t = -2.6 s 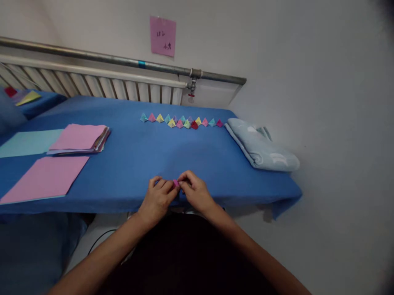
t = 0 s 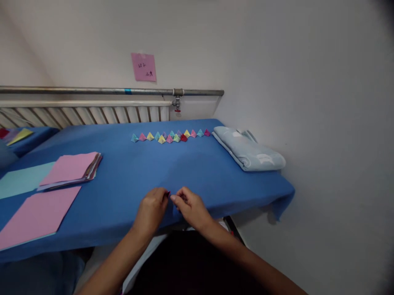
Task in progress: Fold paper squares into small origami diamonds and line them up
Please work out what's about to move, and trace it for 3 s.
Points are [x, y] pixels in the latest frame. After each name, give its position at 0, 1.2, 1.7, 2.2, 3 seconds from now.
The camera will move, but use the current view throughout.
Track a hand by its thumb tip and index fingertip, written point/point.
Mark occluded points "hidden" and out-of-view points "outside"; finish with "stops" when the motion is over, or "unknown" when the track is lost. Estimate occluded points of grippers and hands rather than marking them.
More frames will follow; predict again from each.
left hand: [165, 194]/[168, 195] [170, 190]/[172, 193] [170, 191]/[172, 186] [167, 189]/[169, 188] [166, 197]/[161, 191]
right hand: [173, 197]/[175, 201] [175, 192]/[172, 184] [176, 191]/[171, 190] [175, 189]/[172, 188] [169, 198]/[173, 197]

